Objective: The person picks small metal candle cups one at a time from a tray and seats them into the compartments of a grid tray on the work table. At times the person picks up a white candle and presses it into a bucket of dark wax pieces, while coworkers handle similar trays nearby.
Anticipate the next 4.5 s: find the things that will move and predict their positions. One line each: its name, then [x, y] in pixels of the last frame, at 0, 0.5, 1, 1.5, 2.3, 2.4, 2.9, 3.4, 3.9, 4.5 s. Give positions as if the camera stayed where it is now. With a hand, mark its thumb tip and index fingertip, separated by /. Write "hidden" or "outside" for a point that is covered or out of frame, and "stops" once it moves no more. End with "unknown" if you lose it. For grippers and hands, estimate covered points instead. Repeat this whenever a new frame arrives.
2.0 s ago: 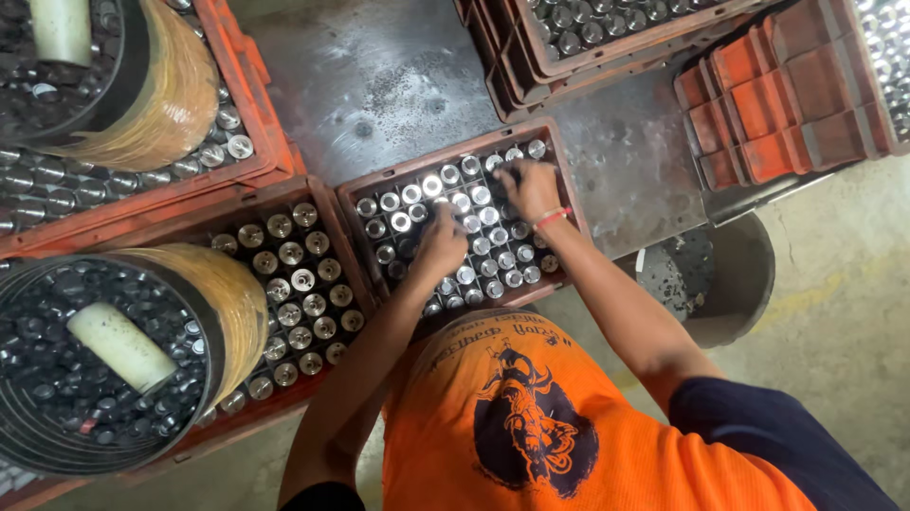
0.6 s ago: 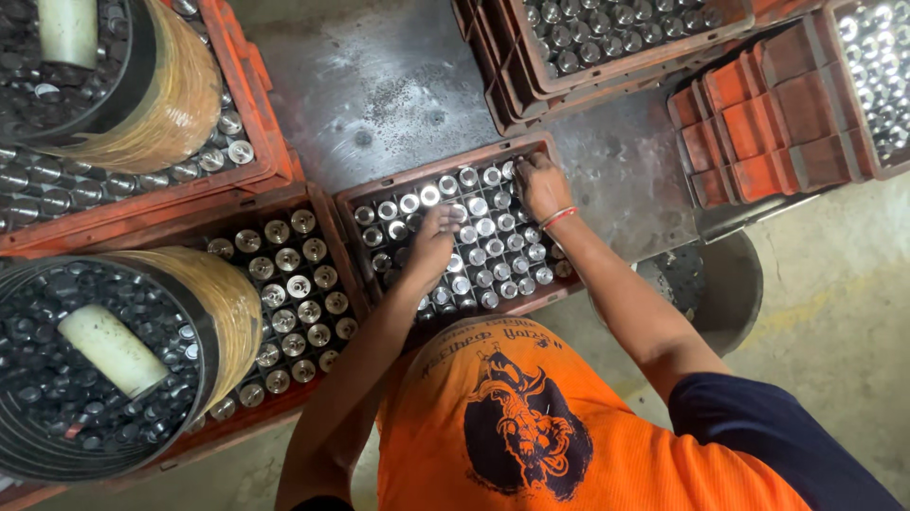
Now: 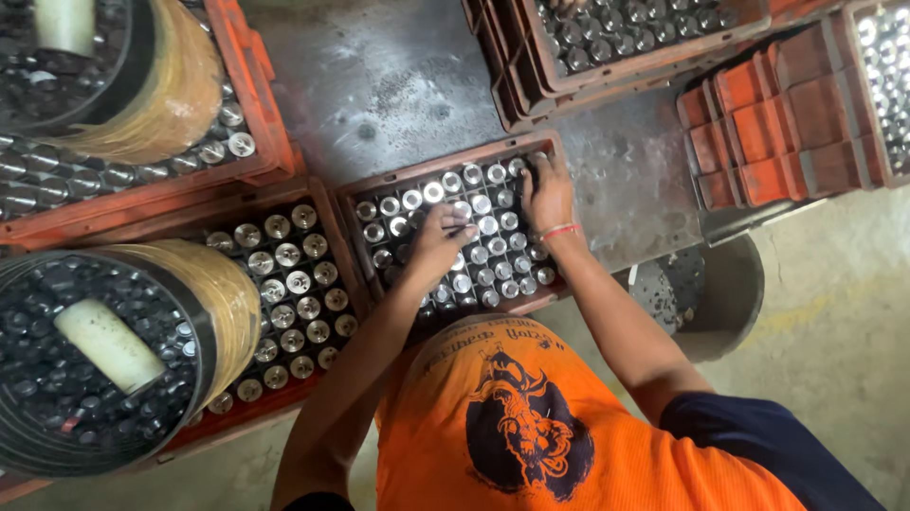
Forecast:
left hand: [473, 233]/[462, 219] [471, 230]/[455, 211] [470, 229]/[458, 209] [418, 299]/[408, 277] [38, 52]/[18, 36] [62, 59]/[37, 58] [111, 65]/[92, 75] [117, 46]/[104, 64] [143, 39]/[136, 64] [486, 233]/[486, 246]
right hand: [526, 172]/[527, 159] [477, 227]/[471, 197] [519, 183]/[524, 177] [528, 192]/[523, 181] [573, 223]/[585, 201] [573, 221]/[587, 200] [573, 222]/[588, 201] [572, 222]/[586, 201] [573, 222]/[586, 201] [546, 247]/[543, 226]

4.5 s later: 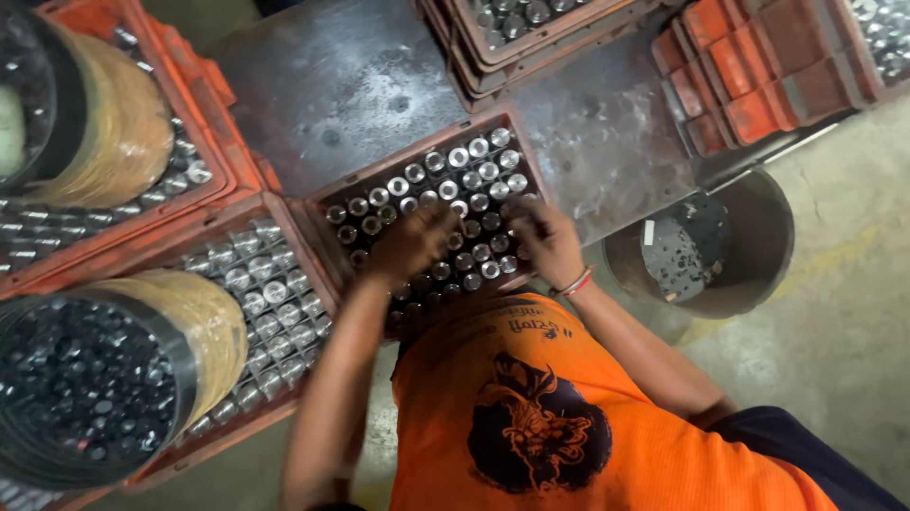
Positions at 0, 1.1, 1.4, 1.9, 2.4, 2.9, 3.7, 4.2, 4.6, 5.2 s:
left hand: [455, 218]/[460, 231] [428, 237]/[438, 243] [464, 257]/[461, 257] [472, 256]/[467, 264] [467, 269]/[477, 267] [460, 257]/[457, 253] [456, 271]/[465, 267] [461, 265]/[465, 250] [478, 276]/[470, 244] [469, 279]/[479, 263]
right hand: [517, 223]/[511, 202] [502, 203]/[495, 187] [477, 230]/[482, 229] [495, 153]/[502, 153] [500, 149]/[495, 126] [476, 229]/[478, 202] [508, 162]/[508, 154] [467, 245]/[462, 239] [476, 292]/[470, 277] [476, 302]/[464, 287]

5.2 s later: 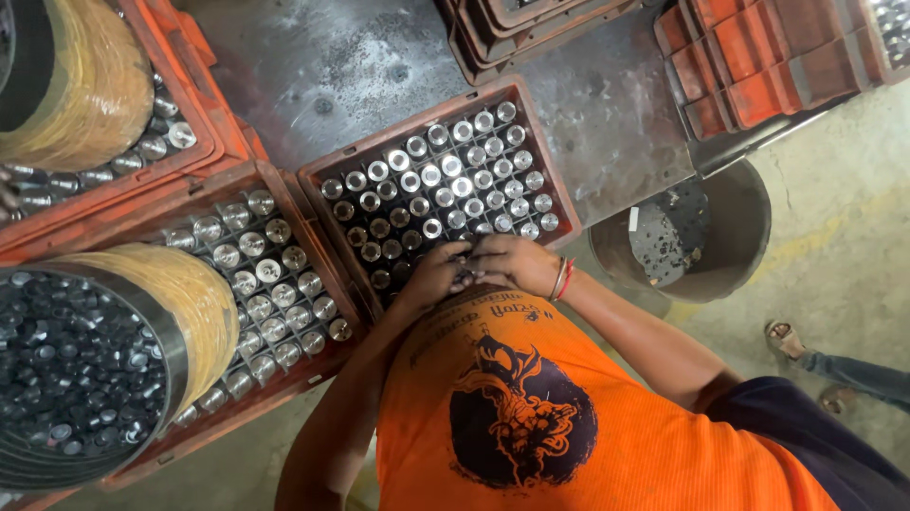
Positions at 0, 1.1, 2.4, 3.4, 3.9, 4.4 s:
left hand: [466, 261]/[475, 245] [470, 257]/[480, 247] [482, 261]/[468, 221] [471, 257]/[462, 247] [468, 254]/[470, 252] [450, 237]/[449, 245]
right hand: [479, 284]/[466, 268] [482, 281]/[481, 262] [471, 255]/[479, 269] [473, 251]/[476, 232] [505, 234]/[508, 226] [542, 188]/[541, 182]

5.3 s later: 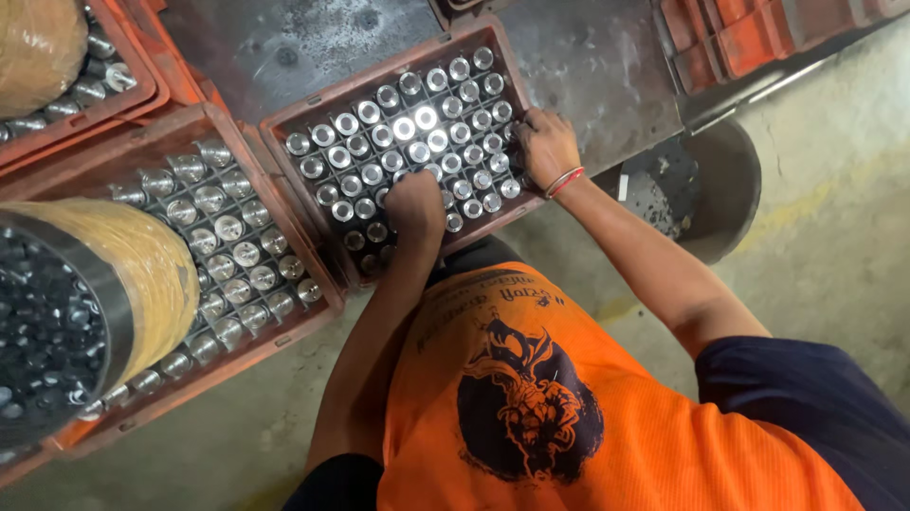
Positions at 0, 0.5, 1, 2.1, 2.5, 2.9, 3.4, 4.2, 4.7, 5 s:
left hand: [420, 187]/[425, 194] [412, 182]/[414, 184] [482, 224]/[473, 218] [458, 247]/[451, 217] [476, 242]/[485, 250] [470, 269]/[485, 277] [488, 270]/[489, 272] [482, 282]/[473, 292] [454, 294]/[463, 292] [470, 274]/[471, 272]
right hand: [519, 142]/[514, 130] [504, 154]/[504, 133] [483, 222]/[473, 225] [486, 239]/[469, 214] [510, 170]/[525, 167] [513, 166]/[525, 159] [516, 176]/[513, 151] [504, 224]/[509, 220] [498, 217]/[507, 196] [486, 206]/[492, 193]

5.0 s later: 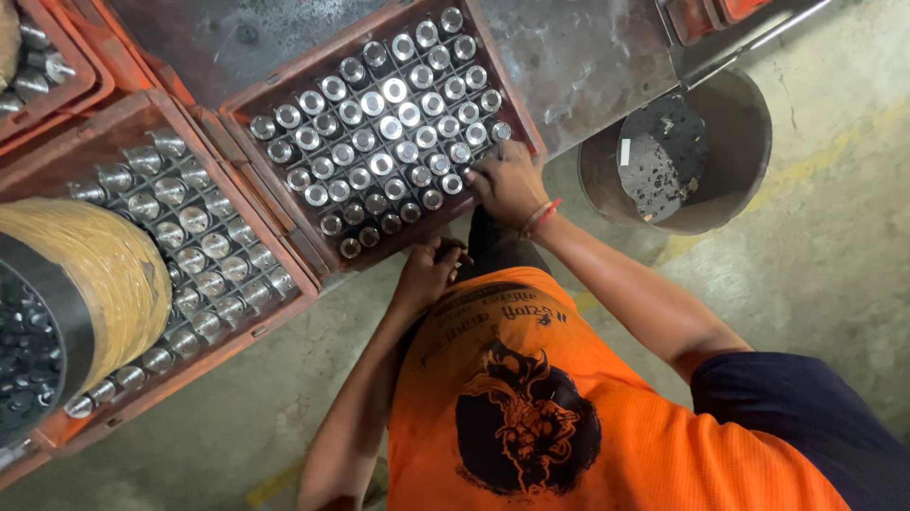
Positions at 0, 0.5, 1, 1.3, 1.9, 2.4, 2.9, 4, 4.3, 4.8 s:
left hand: [459, 252]/[461, 249] [469, 249]/[462, 219] [454, 241]/[452, 236] [322, 198]/[330, 190] outside outside [667, 260]/[674, 237] outside outside outside
right hand: [468, 181]/[474, 167] [489, 209]/[498, 205] [506, 170]/[518, 158] [505, 158]/[514, 151] [518, 185]/[529, 154] [587, 192]/[597, 174] [428, 29]/[425, 19] [444, 180]/[440, 155] [422, 211]/[422, 175] [424, 207]/[418, 162]

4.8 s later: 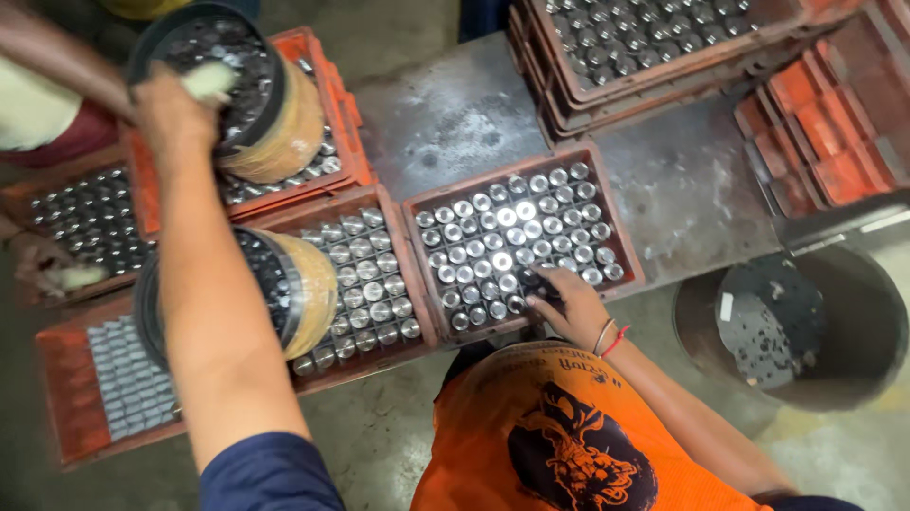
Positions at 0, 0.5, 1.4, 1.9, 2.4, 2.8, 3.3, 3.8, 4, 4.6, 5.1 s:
white cylindrical candle: [208, 82] [512, 250] [464, 301] [454, 286] [445, 263] [438, 234] [435, 175] [445, 212] [453, 191] [454, 253] [470, 262]
left hand: [221, 98]/[169, 72] [515, 255]/[501, 218] [258, 274]/[213, 280] [255, 279]/[217, 285] [262, 273]/[222, 281] [251, 282]/[224, 289] [252, 283]/[227, 288] [252, 280]/[229, 287] [254, 280]/[230, 287] [249, 284]/[225, 285] [249, 287]/[225, 286]
right hand: [531, 300]/[533, 265] [545, 245]/[518, 224] [474, 310]/[464, 277] [456, 298]/[446, 271] [444, 271]/[434, 242] [439, 238]/[431, 210] [442, 183]/[453, 146] [442, 212]/[436, 181] [460, 199]/[464, 164] [458, 263]/[440, 233] [480, 269]/[475, 239]

